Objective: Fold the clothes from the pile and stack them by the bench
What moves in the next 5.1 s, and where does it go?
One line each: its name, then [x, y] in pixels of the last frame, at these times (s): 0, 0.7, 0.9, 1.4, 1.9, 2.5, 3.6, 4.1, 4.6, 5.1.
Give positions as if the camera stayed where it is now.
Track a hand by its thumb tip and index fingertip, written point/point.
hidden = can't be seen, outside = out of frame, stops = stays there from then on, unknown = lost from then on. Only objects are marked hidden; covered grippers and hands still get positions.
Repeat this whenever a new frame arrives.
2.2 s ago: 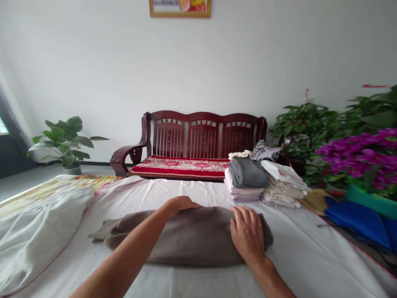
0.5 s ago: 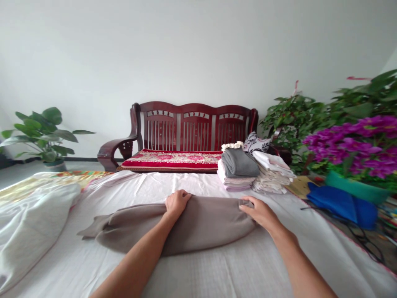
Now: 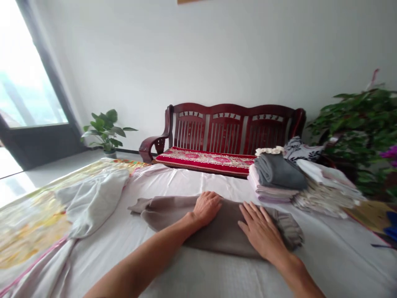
gray-brown pants with flower pocket: [214, 225] [207, 220] [207, 220] [205, 218] [207, 213] [214, 213] [209, 205] [241, 205] [209, 215] [206, 225]
left hand: [221, 205]/[223, 201] [179, 210]/[184, 197] [162, 228]/[172, 218] [158, 188]/[154, 192] [187, 193]/[184, 199] [215, 196]/[214, 196] [193, 173]/[190, 175] [172, 206]/[172, 205] [160, 194]/[156, 198] [153, 194]/[150, 196]
right hand: [239, 220]/[238, 205] [251, 223]/[242, 211] [285, 244]/[263, 228] [279, 203]/[273, 204] [272, 209]/[273, 206] [279, 187]/[272, 179] [291, 181]/[291, 163] [329, 151]/[338, 144] [281, 195]/[280, 201] [279, 213]/[279, 207]

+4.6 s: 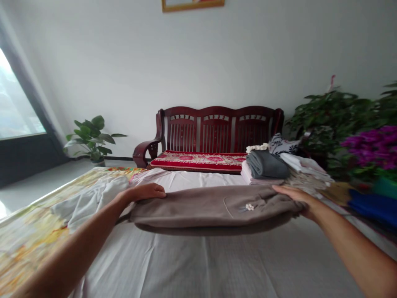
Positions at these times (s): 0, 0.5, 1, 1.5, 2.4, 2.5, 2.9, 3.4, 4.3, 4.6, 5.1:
gray-brown pants with flower pocket: [214, 209] [210, 220] [209, 214] [207, 217] [206, 219] [206, 219] [206, 219] [206, 217] [218, 216] stops
left hand: [166, 196]/[161, 201] [157, 198]/[154, 200] [152, 195]/[150, 196] [152, 204]/[149, 204] [190, 221]/[192, 205] [183, 222]/[186, 205] [181, 232]/[189, 219] [159, 226]/[174, 220] [179, 218]/[185, 212] [159, 221]/[161, 222] [156, 207]/[155, 204]
right hand: [271, 185]/[271, 190] [271, 200]/[270, 196] [256, 225]/[252, 225] [268, 237]/[255, 236] [241, 215]/[239, 203] [241, 216]/[238, 204] [225, 226]/[220, 210] [214, 241]/[207, 229] [239, 187]/[237, 185] [241, 192]/[240, 191] [241, 193]/[248, 184]

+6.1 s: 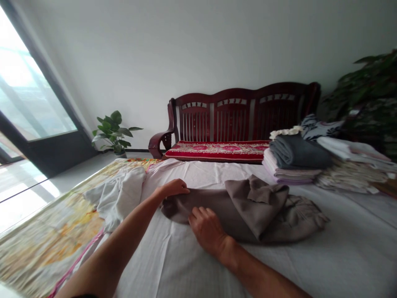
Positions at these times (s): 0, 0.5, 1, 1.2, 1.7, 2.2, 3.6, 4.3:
gray-brown pants with flower pocket: [239, 212] [237, 212] [238, 211] [238, 211] [238, 211] [238, 211] [227, 210] [226, 211]
left hand: [189, 192]/[185, 194] [191, 193]/[193, 190] [194, 212]/[191, 194] [190, 212]/[190, 195] [183, 224]/[185, 224] [203, 216]/[204, 201] [182, 191]/[179, 191] [155, 192]/[153, 187]
right hand: [193, 222]/[192, 225] [190, 222]/[185, 225] [203, 215]/[208, 199] [205, 213]/[208, 198] [205, 212]/[209, 197] [210, 210]/[209, 199] [252, 178]/[247, 177] [271, 194]/[272, 194]

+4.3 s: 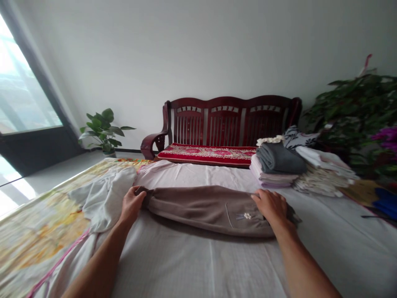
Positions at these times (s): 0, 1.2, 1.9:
gray-brown pants with flower pocket: [214, 211] [218, 212] [229, 212]
left hand: [146, 193]/[144, 188] [149, 191]/[147, 190] [189, 195]/[187, 190]
right hand: [255, 196]/[256, 195] [165, 218]/[170, 199] [200, 189]/[193, 190]

